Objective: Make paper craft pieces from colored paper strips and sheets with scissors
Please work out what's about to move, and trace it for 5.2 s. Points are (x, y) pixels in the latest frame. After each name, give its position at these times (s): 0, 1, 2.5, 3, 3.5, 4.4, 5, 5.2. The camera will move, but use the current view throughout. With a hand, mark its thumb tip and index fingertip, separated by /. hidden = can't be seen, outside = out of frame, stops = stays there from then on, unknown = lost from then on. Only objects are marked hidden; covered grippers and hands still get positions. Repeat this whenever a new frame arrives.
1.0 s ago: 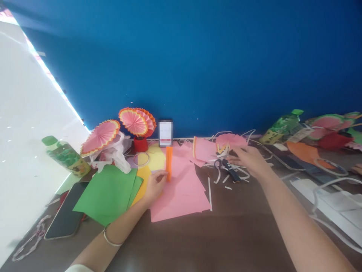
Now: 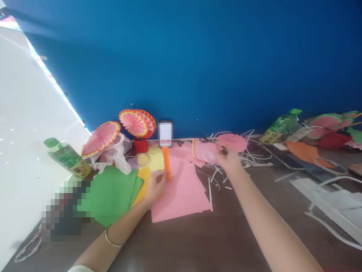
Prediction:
orange paper strip: (167, 163) (162, 157) (186, 174) (178, 169) (171, 164) (153, 163) (154, 164) (155, 165)
black-handled scissors: (206, 156) (173, 175) (205, 166) (205, 166) (179, 174) (176, 185) stops
left hand: (166, 176)/(168, 173) (168, 177)/(165, 167) (172, 187)/(178, 185) (172, 184)/(177, 182) (171, 178)/(172, 178) (159, 169)/(160, 177) stops

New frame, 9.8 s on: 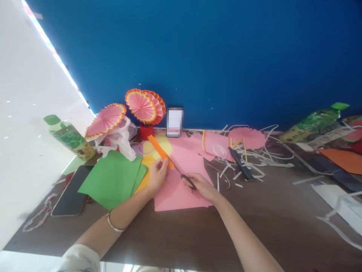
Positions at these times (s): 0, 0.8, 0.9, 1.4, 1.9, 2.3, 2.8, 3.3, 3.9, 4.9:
orange paper strip: (161, 152) (161, 153) (160, 152) (160, 152) (160, 153) (161, 154) (163, 154) (164, 156) (163, 157) (170, 163)

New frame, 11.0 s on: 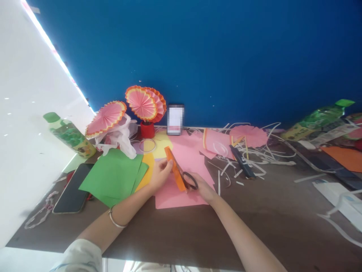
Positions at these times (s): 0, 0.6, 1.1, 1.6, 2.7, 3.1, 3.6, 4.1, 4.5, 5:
orange paper strip: (176, 169) (177, 171) (178, 172) (179, 171) (180, 174) (180, 174) (180, 174) (179, 174) (180, 178) (182, 180)
left hand: (173, 160)/(171, 169) (175, 161)/(174, 171) (176, 162)/(177, 171) (176, 162)/(177, 170) (178, 164)/(179, 172) (178, 164)/(178, 173) (177, 163)/(177, 172) (178, 163)/(178, 171) (179, 167)/(183, 176) (180, 169)/(174, 180)

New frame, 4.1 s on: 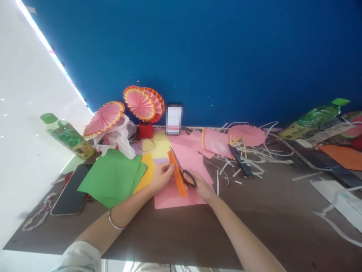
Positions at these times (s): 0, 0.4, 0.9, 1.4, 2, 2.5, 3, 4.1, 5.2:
orange paper strip: (178, 174) (179, 178) (181, 180) (182, 180) (180, 178) (172, 163) (170, 156) (160, 150) (158, 148)
black-handled scissors: (182, 171) (184, 171) (184, 171) (184, 170) (183, 168) (189, 164) (193, 162) (184, 173) (183, 173)
left hand: (176, 163)/(177, 171) (178, 167)/(182, 176) (179, 169)/(172, 180) (180, 168)/(172, 178) (179, 167)/(172, 178) (168, 156)/(167, 166) (176, 163)/(175, 169) (167, 156)/(165, 163) (169, 158)/(168, 166)
right hand: (182, 172)/(183, 181) (186, 171)/(184, 182) (185, 171)/(185, 180) (184, 172)/(178, 175) (183, 170)/(184, 177) (181, 174)/(187, 171) (184, 170)/(190, 170) (184, 175)/(192, 184) (184, 175)/(190, 184)

